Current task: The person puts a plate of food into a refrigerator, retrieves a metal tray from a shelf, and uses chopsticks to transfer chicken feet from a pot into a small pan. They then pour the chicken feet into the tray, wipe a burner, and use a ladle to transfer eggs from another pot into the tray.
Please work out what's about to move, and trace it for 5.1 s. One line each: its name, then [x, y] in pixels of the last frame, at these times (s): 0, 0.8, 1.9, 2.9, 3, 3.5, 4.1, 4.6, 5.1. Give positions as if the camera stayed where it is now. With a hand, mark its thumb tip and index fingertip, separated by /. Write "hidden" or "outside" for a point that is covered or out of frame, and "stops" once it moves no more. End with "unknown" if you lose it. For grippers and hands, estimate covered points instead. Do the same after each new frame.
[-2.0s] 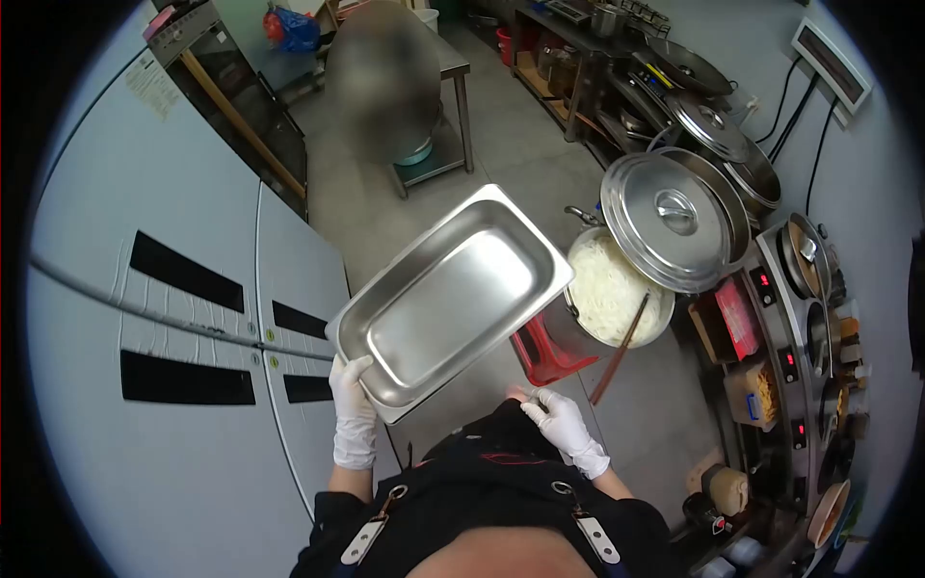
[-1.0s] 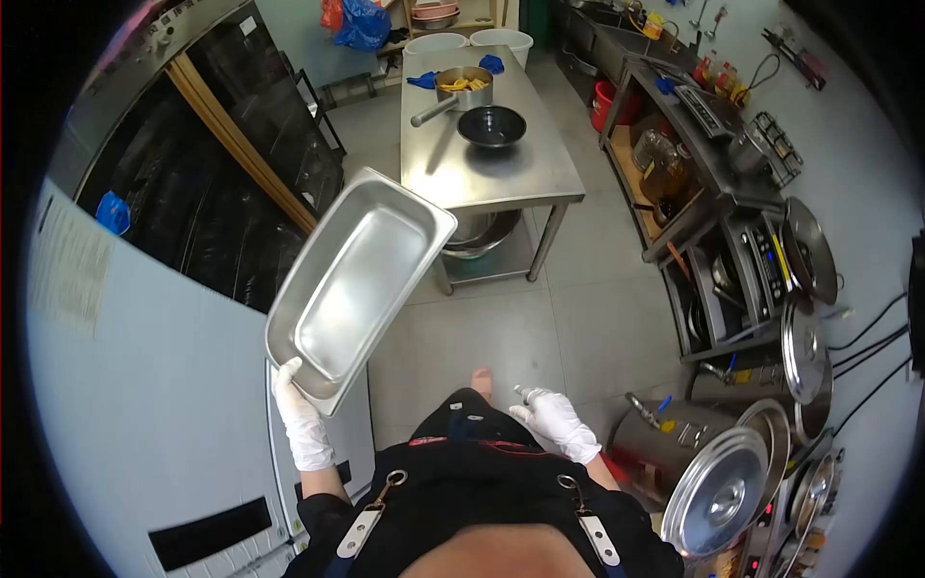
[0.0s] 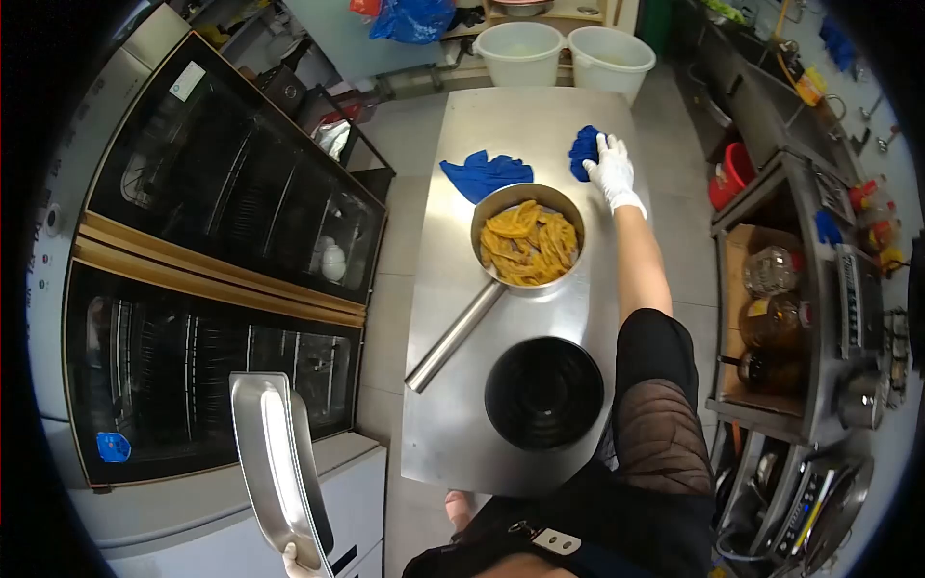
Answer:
rectangular steel tray: [277, 470] [335, 243] [337, 524] outside outside [741, 534] [820, 490] [846, 480] [838, 463]
blue cloth: [584, 150] [673, 357] outside outside outside outside [818, 456] [839, 402] [814, 451]
left hand: [286, 540]/[292, 525] [280, 330]/[291, 311] [232, 476]/[251, 467] outside outside outside/[720, 561] [794, 546]/[793, 527] [821, 534]/[814, 521] [826, 506]/[824, 487]
right hand: [586, 163]/[600, 134] [677, 346]/[673, 339] [305, 554]/[320, 563] outside outside outside/[735, 572] [806, 439]/[817, 442] [829, 393]/[838, 384] [801, 461]/[812, 447]

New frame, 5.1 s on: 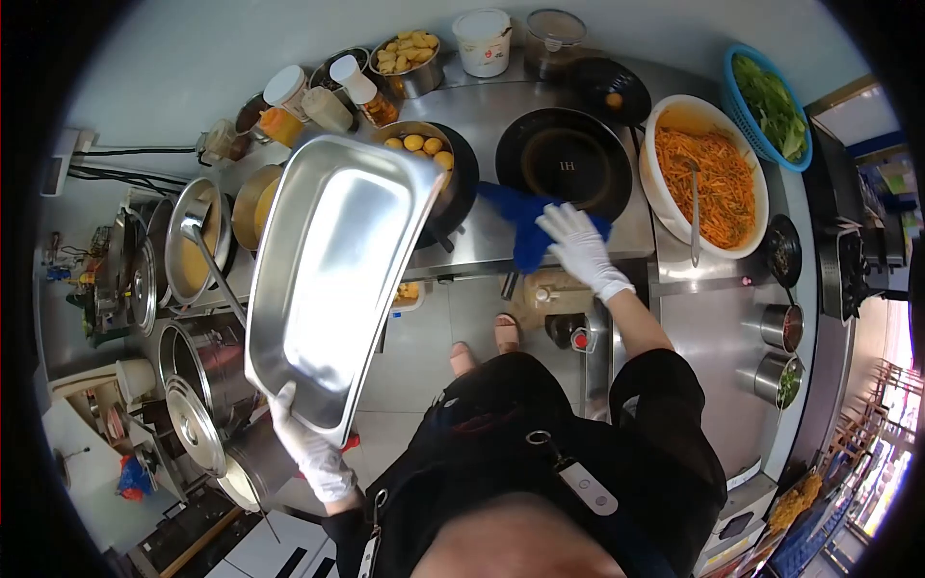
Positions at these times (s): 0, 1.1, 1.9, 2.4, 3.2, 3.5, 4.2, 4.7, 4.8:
rectangular steel tray: [341, 283] [522, 211] [516, 194] stops
blue cloth: [535, 223] [611, 215] [628, 204] stops
long-handled steel saucepan: [416, 153] [416, 153] [409, 183] [405, 169] [463, 114] [481, 124] [487, 135] stops
black ladle: [437, 234] [437, 234] [437, 234] [412, 186] [507, 125] [538, 122] [552, 129] stops
batch of braised eggs: [419, 149] [419, 149] [419, 149] [398, 169] [449, 114] [470, 122] [483, 133] [495, 136] [497, 133]
left hand: [294, 385]/[293, 356] [504, 268]/[499, 270] [373, 290]/[402, 291] [388, 277]/[399, 273] [420, 239]/[425, 240] [445, 243]/[448, 246] [474, 254]/[474, 255] [487, 252]/[487, 254] [489, 250]/[488, 253]
right hand: [555, 246]/[546, 216] [624, 233]/[637, 209] [446, 247]/[451, 202] [446, 228]/[436, 192] [535, 187]/[539, 143] [560, 177]/[567, 138] [570, 175]/[573, 143] stops

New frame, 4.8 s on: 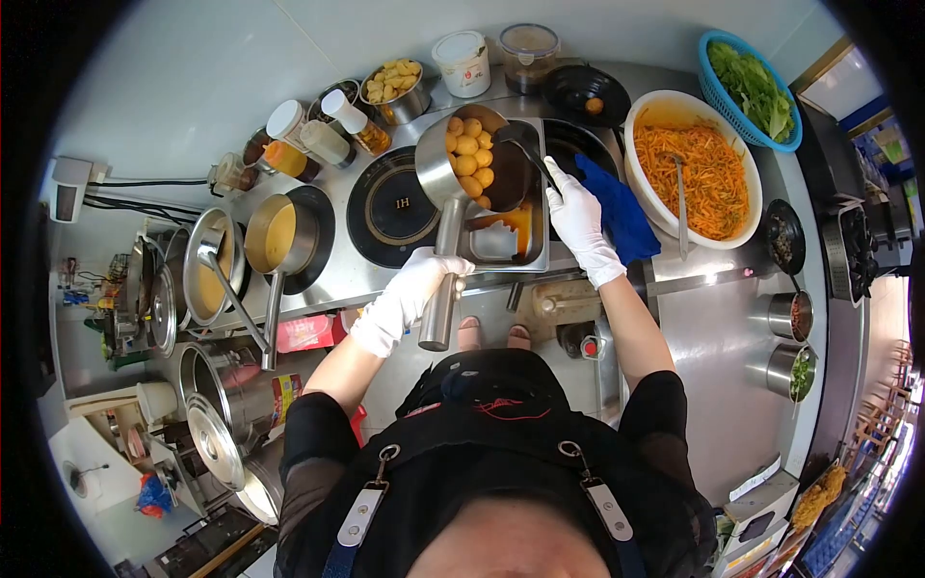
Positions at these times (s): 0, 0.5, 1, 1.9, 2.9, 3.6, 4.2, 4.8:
long-handled steel saucepan: [473, 159] [471, 157] [477, 149] [479, 154] [490, 138] [477, 120] [475, 110] [360, 197]
black ladle: [525, 147] [520, 144] [534, 142] [543, 160] [548, 178] [536, 167] [519, 178] [506, 181]
batch of braised eggs: [470, 156] [476, 155] [485, 153] [497, 172] [480, 202] stops
left hand: [467, 265]/[468, 267] [460, 262]/[455, 264] [459, 251]/[450, 254] [458, 253]/[449, 256] [422, 242]/[406, 222] [391, 241]/[376, 220] [374, 235]/[361, 212] [336, 318]/[350, 313]
right hand: [551, 190]/[549, 160] [537, 185]/[542, 155] [548, 186]/[552, 158] [551, 199]/[556, 171] [558, 209]/[558, 183] [552, 208]/[553, 177] [540, 221]/[542, 189] [533, 228]/[528, 209]

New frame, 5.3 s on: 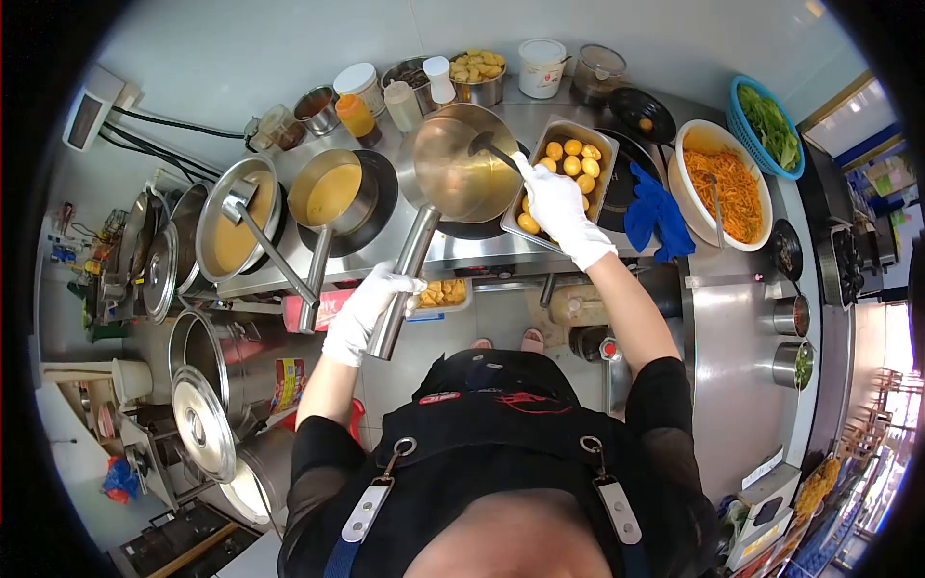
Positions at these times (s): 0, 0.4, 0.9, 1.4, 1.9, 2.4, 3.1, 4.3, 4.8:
long-handled steel saucepan: [462, 163] [487, 145] [471, 143] [452, 174] [456, 175] [489, 155] stops
black ladle: [496, 150] [525, 159] [572, 150] [468, 167] [468, 175] [477, 163] [727, 309] hidden hidden
left hand: [422, 283]/[420, 276] [433, 254]/[427, 246] [427, 242]/[432, 242] [432, 265]/[443, 266] [430, 253]/[445, 263] [402, 236]/[405, 235] [578, 256]/[582, 262] [649, 389]/[642, 392] [566, 347]/[567, 349]
right hand: [534, 188]/[524, 155] [559, 185]/[546, 162] [600, 196]/[596, 170] [491, 201]/[487, 187] [490, 203]/[480, 203] [505, 200]/[493, 196] [714, 359]/[708, 341] [720, 538]/[720, 509] [716, 356]/[692, 334]

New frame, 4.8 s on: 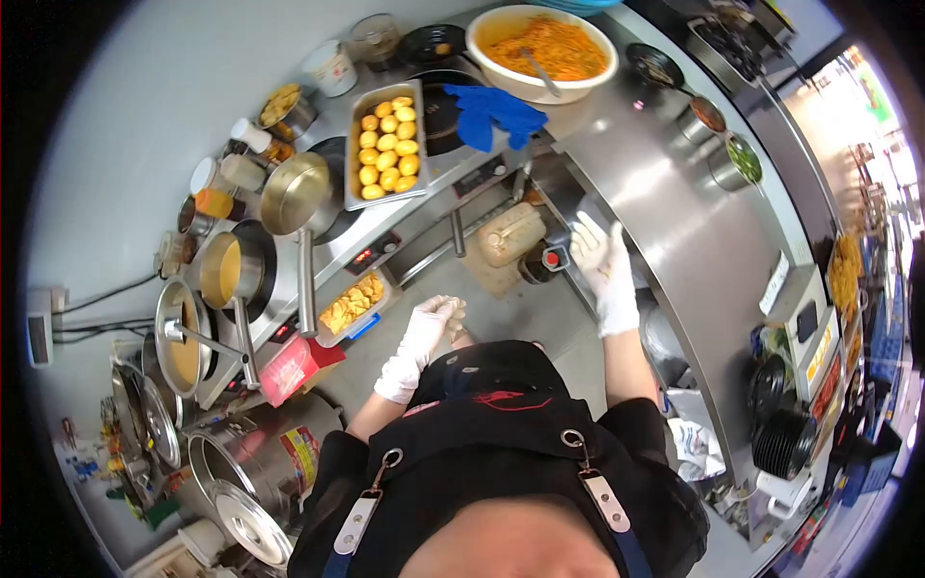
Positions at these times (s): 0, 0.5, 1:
blue cloth: [494, 116] [492, 131] [507, 143]
left hand: [457, 302]/[463, 304] [404, 323]/[413, 326] [409, 237]/[416, 243]
right hand: [621, 221]/[583, 216] [480, 114]/[492, 98] [505, 116]/[501, 120]

